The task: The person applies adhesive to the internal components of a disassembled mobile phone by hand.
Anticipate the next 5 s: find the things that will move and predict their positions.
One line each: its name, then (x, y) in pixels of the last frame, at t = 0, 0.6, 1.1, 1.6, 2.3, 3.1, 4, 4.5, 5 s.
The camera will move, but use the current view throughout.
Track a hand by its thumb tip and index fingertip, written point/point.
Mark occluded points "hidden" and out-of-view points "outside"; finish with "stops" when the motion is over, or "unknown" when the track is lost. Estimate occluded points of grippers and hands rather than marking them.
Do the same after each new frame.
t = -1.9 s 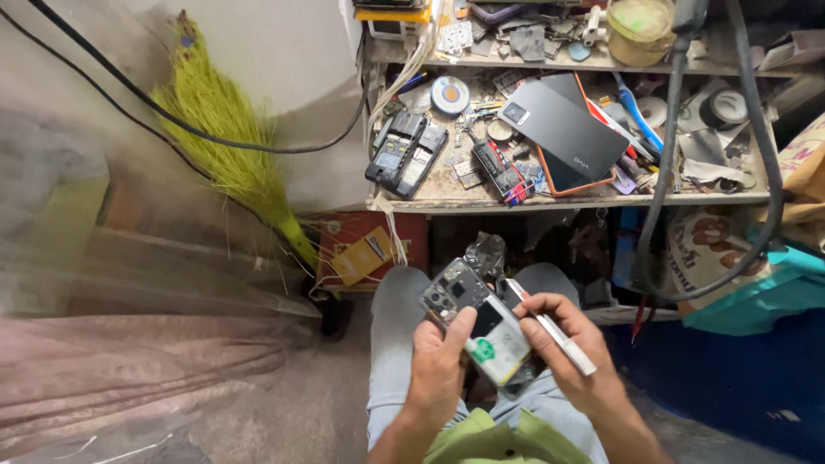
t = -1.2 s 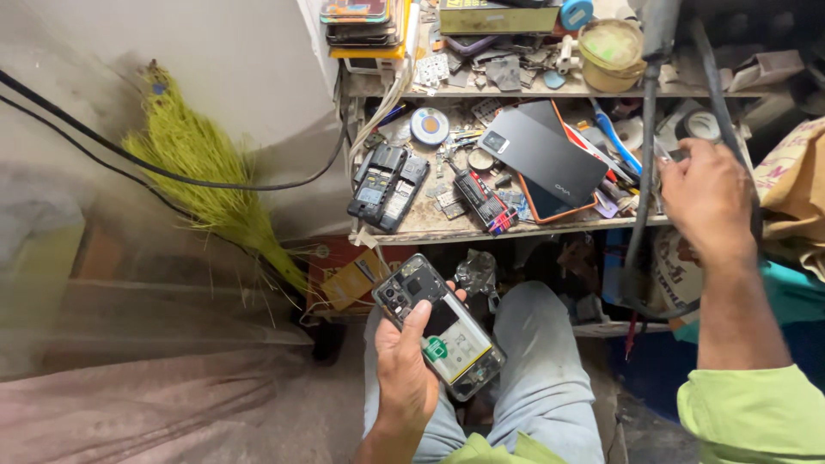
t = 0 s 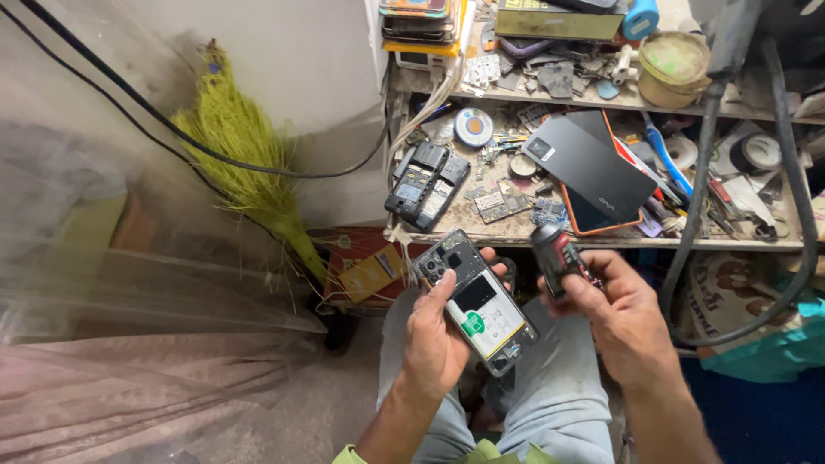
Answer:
opened smartphone with exposed battery: (476, 303) (498, 333) (496, 336) (493, 337) (493, 339) (490, 342) stops
black and red adhesive tube: (561, 262) (524, 306) (514, 307) (541, 300) (518, 310) (530, 306) (514, 312) (507, 314) (507, 317)
left hand: (444, 271)/(478, 253) (434, 288)/(502, 280) (435, 291)/(497, 285) (435, 292)/(490, 287) (436, 295)/(500, 290) (433, 299)/(486, 294) stops
right hand: (573, 281)/(568, 267) (535, 322)/(533, 304) (520, 325)/(522, 310) (555, 312)/(546, 293) (515, 320)/(510, 299) (531, 318)/(526, 299) (499, 320)/(499, 302) (492, 319)/(494, 301) (490, 321)/(492, 301)

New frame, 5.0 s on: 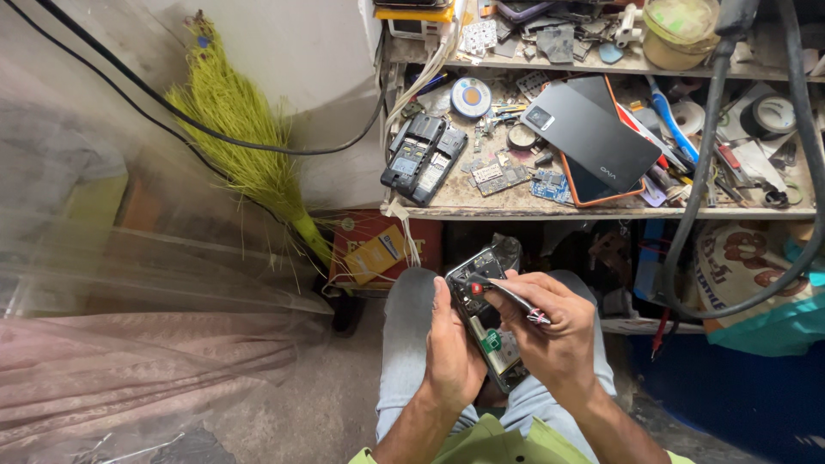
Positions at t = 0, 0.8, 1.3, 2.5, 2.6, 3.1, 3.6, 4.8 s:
opened smartphone with exposed battery: (486, 322) (487, 322) (492, 321) (481, 154) (485, 154) (496, 149) (485, 150) (485, 150)
black and red adhesive tube: (508, 296) (508, 298) (523, 287) (611, 225) (613, 224) (618, 220) (586, 237) (478, 289)
left hand: (435, 282)/(492, 275) (436, 282)/(490, 275) (436, 282)/(486, 274) (480, 133)/(439, 98) (483, 131)/(437, 90) (495, 129)/(468, 99) (586, 254)/(584, 206) (462, 266)/(506, 262)
right hand: (491, 301)/(492, 280) (495, 297)/(498, 278) (507, 288)/(510, 274) (641, 247)/(619, 240) (641, 248)/(621, 239) (650, 243)/(618, 234) (609, 256)/(587, 248) (565, 166)/(546, 158)

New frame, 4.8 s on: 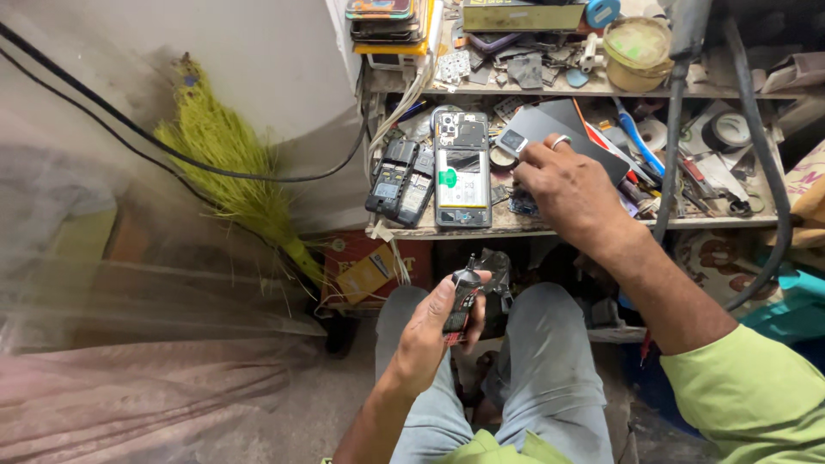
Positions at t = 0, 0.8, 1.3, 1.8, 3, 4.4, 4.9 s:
black and red adhesive tube: (460, 304) (468, 323) (469, 326) (470, 326) (475, 326) (470, 334) (460, 321)
small grey nozzle cap: hidden (506, 285) (503, 296) (503, 298) (487, 309) (442, 359) (408, 329)
left hand: (443, 282)/(487, 277) (483, 331)/(476, 292) (487, 340)/(478, 294) (488, 341)/(479, 295) (494, 337)/(476, 290) (491, 330)/(484, 320) (481, 336)/(484, 320)
right hand: (538, 183)/(520, 176) (523, 276)/(507, 276) (524, 284)/(508, 282) (528, 285)/(511, 285) (497, 309)/(494, 303) (500, 307)/(505, 308) (494, 321)/(485, 318)

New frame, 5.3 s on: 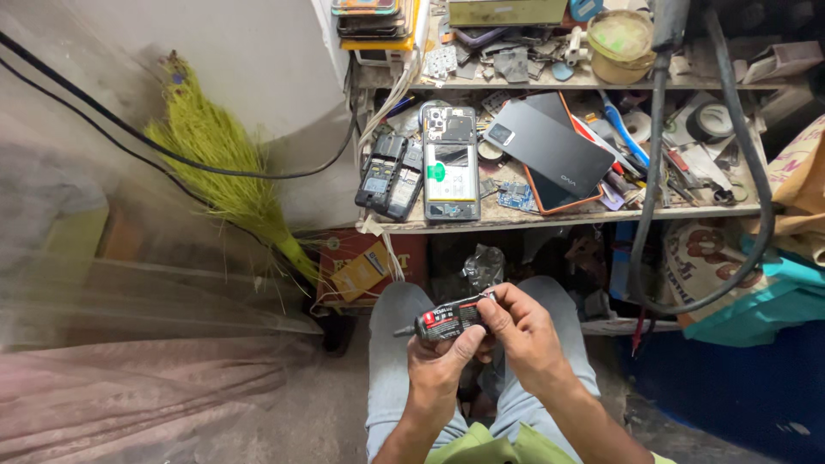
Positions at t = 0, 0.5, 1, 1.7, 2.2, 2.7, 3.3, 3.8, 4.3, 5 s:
black and red adhesive tube: (452, 318) (442, 314) (447, 328) (444, 318) (441, 323) (427, 311) (422, 308) (458, 302) (472, 301) (478, 314)
small grey nozzle cap: (404, 331) (390, 327) (417, 361) (401, 341) (399, 351) (372, 329) (366, 325) hidden hidden hidden
red rubber band: hidden hidden (471, 296) (479, 292) (483, 306) (525, 280) (516, 245) (507, 213) stops
left hand: (477, 332)/(479, 320) (464, 328)/(463, 313) (467, 323)/(461, 307) (471, 314)/(467, 298) (460, 317)/(463, 313) (443, 311)/(450, 301) (442, 309)/(444, 301) (412, 314)/(417, 292) (468, 300)/(467, 294) (476, 302)/(474, 301)
right hand: (488, 307)/(479, 310) (480, 310)/(479, 294) (475, 303)/(480, 300) (484, 304)/(483, 306) (498, 291)/(499, 295) (537, 267)/(533, 275) (528, 177)/(527, 169) (488, 286)/(482, 291) (482, 302)/(478, 298) (488, 301)/(484, 306)

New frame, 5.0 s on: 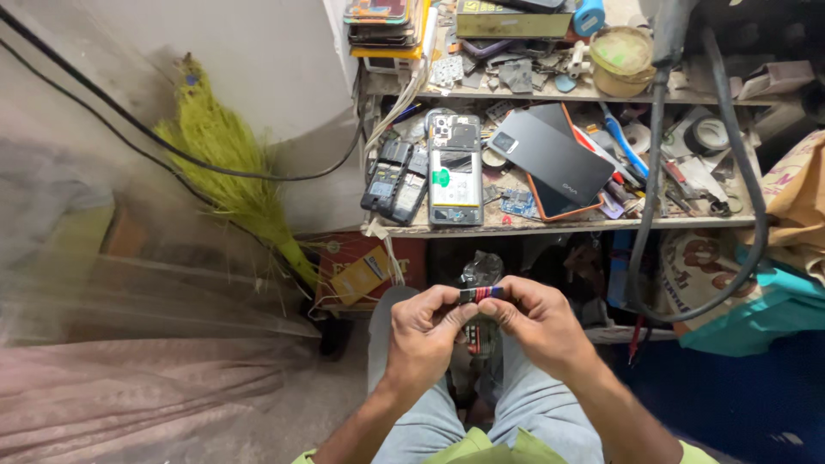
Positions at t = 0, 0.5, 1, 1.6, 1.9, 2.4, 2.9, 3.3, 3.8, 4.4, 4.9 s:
black and red adhesive tube: (477, 318) (478, 325) (481, 322) (479, 329) (479, 323) (480, 335) (480, 336) (482, 335) (476, 336) (455, 313) (451, 315)
red rubber band: (507, 219) (507, 219) (507, 219) (507, 219) (507, 219) (507, 219) (507, 219) (507, 219) (507, 219) (507, 219) (508, 242)
left hand: (476, 306)/(474, 305) (477, 312)/(468, 304) (480, 311)/(472, 299) (473, 317)/(469, 305) (475, 305)/(473, 298) (473, 307)/(476, 293) (476, 321)/(473, 305) (478, 321)/(472, 318) (478, 318)/(472, 313) (460, 310)/(460, 307) (452, 308)/(452, 302)
right hand: (487, 306)/(483, 311) (490, 314)/(489, 314) (494, 310)/(487, 307) (493, 322)/(487, 321) (489, 319)/(479, 310) (491, 316)/(481, 295) (502, 333)/(482, 299) (493, 324)/(479, 315) (484, 318)/(486, 312) (501, 283)/(500, 270) (512, 219)/(512, 217)

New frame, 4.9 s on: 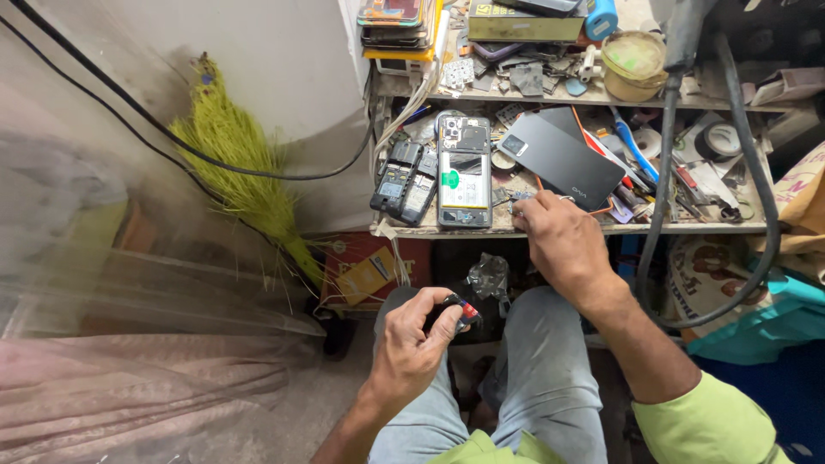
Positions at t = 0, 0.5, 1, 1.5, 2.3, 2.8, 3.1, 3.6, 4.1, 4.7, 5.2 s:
black and red adhesive tube: (459, 314) (464, 309) (497, 318) (485, 305) (495, 324) (494, 326) (494, 315) (452, 296) (489, 296) (475, 290) (492, 295)
red rubber band: (518, 245) (518, 268) (519, 292) (509, 294) (506, 315) (505, 328) (502, 315) (505, 307) (496, 296) (488, 283) (500, 281)
left hand: (459, 308)/(459, 302) (463, 308)/(465, 297) (498, 314)/(503, 288) (488, 296)/(487, 287) (506, 337)/(493, 271) (492, 324)/(491, 310) (488, 322)/(494, 299) (450, 300)/(457, 297) (484, 309)/(484, 288) (473, 297)/(481, 289) (487, 302)/(492, 291)
right hand: (520, 220)/(521, 218) (529, 213)/(531, 209) (531, 290)/(516, 288) (528, 297)/(518, 299) (521, 338)/(512, 302) (505, 345)/(507, 333) (512, 328)/(501, 329) (569, 338)/(578, 350) (519, 297)/(493, 296) (520, 308)/(528, 326) (526, 316)/(529, 316)

